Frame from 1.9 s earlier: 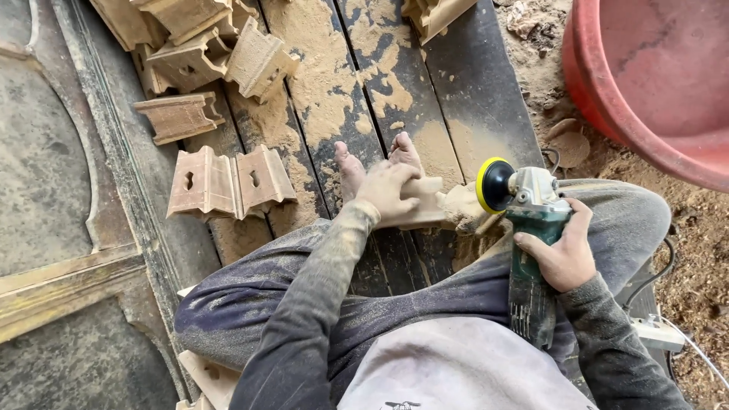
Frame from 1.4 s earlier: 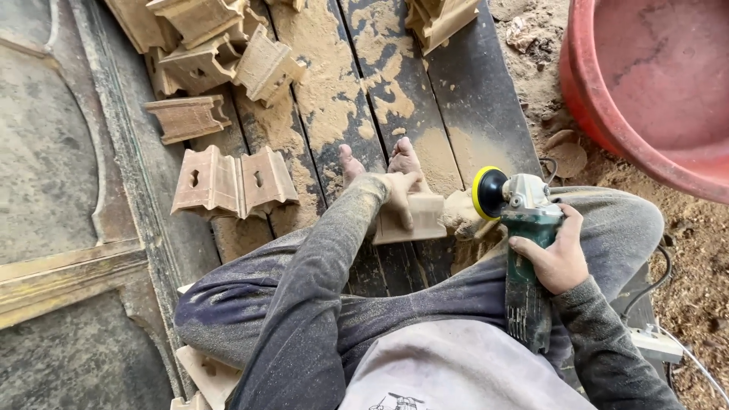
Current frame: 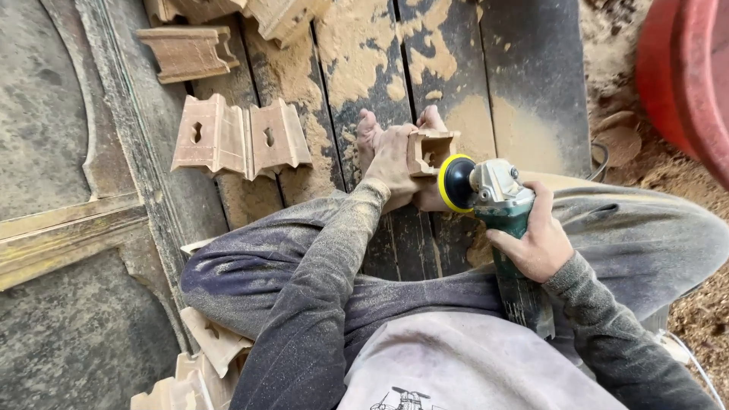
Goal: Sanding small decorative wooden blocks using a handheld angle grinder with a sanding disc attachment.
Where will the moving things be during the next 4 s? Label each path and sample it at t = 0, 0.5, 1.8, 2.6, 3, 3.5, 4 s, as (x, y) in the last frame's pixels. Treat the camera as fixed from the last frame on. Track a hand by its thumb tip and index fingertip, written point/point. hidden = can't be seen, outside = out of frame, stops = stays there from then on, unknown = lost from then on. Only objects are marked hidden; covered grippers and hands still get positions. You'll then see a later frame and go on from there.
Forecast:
green angle grinder with yellow sanding disc: (508, 225) (516, 219) (524, 196) (560, 215) (561, 197) (549, 200) (537, 189)
carved hollow wooden block: (431, 154) (438, 149) (432, 158) (425, 148) (313, 107) (276, 131) (271, 127)
left hand: (436, 173)/(422, 125) (436, 178)/(421, 127) (429, 184)/(419, 133) (437, 164)/(419, 126) (328, 87)/(282, 50) (302, 106)/(267, 63) outside
right hand: (484, 226)/(523, 178) (495, 222)/(534, 176) (500, 194)/(546, 154) (547, 213)/(594, 182) (563, 199)/(584, 176) (538, 184)/(557, 168) (532, 192)/(541, 165)

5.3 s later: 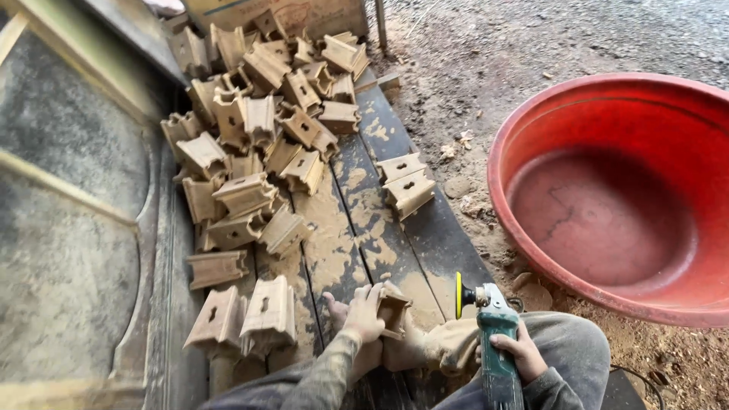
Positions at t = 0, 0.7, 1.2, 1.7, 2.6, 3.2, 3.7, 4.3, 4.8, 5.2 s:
green angle grinder with yellow sanding disc: (498, 339) (487, 357) (488, 371) (477, 367) (477, 359) (481, 358) (478, 360) (483, 357) (480, 355) (488, 363)
carved hollow wooden block: (387, 311) (370, 322) (377, 332) (379, 321) (374, 320) (377, 317) stops
left hand: (373, 320)/(380, 281) (387, 307)/(404, 285) (418, 299)/(415, 305) (421, 295)/(423, 302) (420, 294)/(424, 303) (425, 293)/(427, 301) (424, 295)/(428, 301) (426, 296)/(430, 301) (425, 296)/(429, 302) (421, 287)/(424, 295)
right hand: (495, 342)/(497, 313) (465, 359)/(488, 318) (468, 376)/(486, 327) (468, 380)/(473, 331) (470, 368)/(477, 325) (470, 367)/(480, 324) (472, 369)/(478, 326) (471, 364)/(482, 323) (467, 360)/(482, 321) (466, 370)/(489, 327)

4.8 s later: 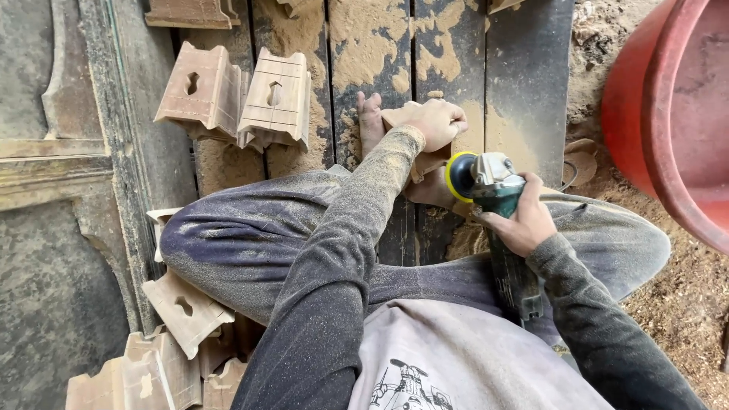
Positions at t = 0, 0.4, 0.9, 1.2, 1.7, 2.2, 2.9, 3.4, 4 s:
green angle grinder with yellow sanding disc: (501, 207) (514, 220) (490, 220) (491, 216) (498, 209) (483, 212) (490, 207) (489, 205) (513, 212)
carved hollow wooden block: (419, 141) (420, 136) (433, 130) (434, 124) (432, 126) (428, 123) (427, 122) (429, 121) (435, 121)
left hand: (464, 124)/(463, 132) (460, 110)/(457, 121) (469, 100)/(468, 111) (471, 96)/(472, 105) (470, 97)/(469, 107) (469, 97)/(467, 108) (468, 97)/(467, 106) (469, 97)/(468, 103) (458, 104)/(458, 100)
right hand: (485, 208)/(520, 174) (488, 221)/(533, 184) (474, 230)/(499, 182) (484, 232)/(506, 179) (487, 224)/(515, 177) (478, 225)/(500, 175) (480, 219)/(507, 173) (479, 216)/(508, 172) (496, 225)/(533, 181)

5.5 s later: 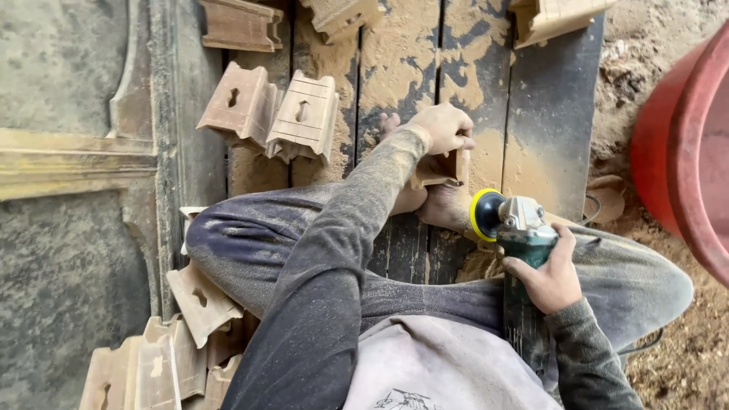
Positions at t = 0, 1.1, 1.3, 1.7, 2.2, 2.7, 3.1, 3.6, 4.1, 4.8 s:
green angle grinder with yellow sanding disc: (526, 256) (516, 234) (516, 230) (516, 229) (520, 223) (517, 224) (505, 224) (530, 229) (520, 229) (536, 256)
carved hollow wooden block: (440, 162) (446, 159) (444, 158) (446, 158) (451, 149) (442, 156) stops
left hand: (469, 143)/(462, 143) (490, 136)/(480, 144) (488, 136)/(476, 144) (489, 132)/(478, 138) (496, 127)/(483, 131) (487, 134)/(476, 136) (489, 137)/(480, 140) (488, 138)/(479, 140) (488, 139)/(481, 141) (483, 133)/(483, 144)
right hand: (501, 251)/(552, 217) (503, 240)/(536, 201) (504, 238)/(538, 200) (507, 232)/(535, 197) (506, 231)/(541, 198) (507, 232)/(539, 198) (496, 236)/(524, 199) (509, 228)/(552, 199) (501, 227)/(539, 196) (513, 248)/(566, 221)

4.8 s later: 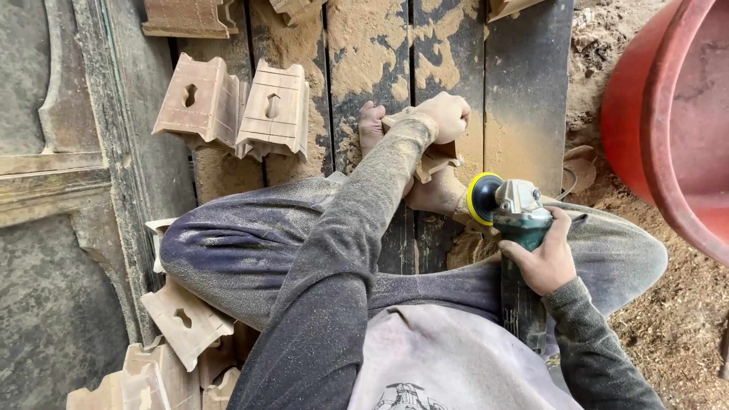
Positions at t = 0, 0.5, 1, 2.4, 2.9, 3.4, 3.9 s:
green angle grinder with yellow sanding disc: (522, 241) (492, 228) (486, 227) (489, 222) (484, 224) (499, 230) (482, 222)
right hand: (499, 234)/(548, 204) (476, 239)/(507, 193) (476, 242)/(501, 194) (477, 232)/(508, 192) (468, 234)/(499, 195) (480, 232)/(516, 198) (465, 234)/(495, 193)

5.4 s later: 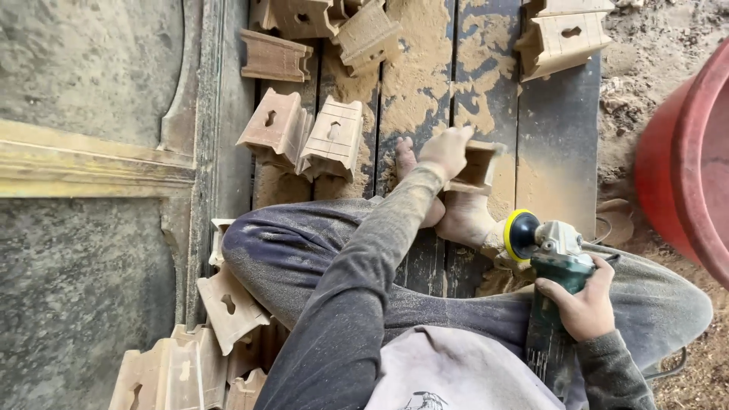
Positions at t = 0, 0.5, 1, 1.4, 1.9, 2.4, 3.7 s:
green angle grinder with yellow sanding disc: (558, 285) (550, 283) (550, 270) (540, 262) (538, 261) (554, 260) (530, 254)
carved hollow wooden block: (472, 166) (459, 179) (468, 191) (470, 192) (472, 188) (470, 187) (465, 189)
left hand: (457, 148)/(467, 141) (473, 161)/(477, 146) (498, 168)/(493, 172) (504, 169)/(497, 174) (508, 166)/(502, 172) stops
right hand: (543, 284)/(589, 256) (527, 272)/(577, 246) (523, 265)/(569, 235) (516, 265)/(557, 231) (519, 263)/(559, 231) (530, 256)/(575, 229) (512, 255)/(553, 225)

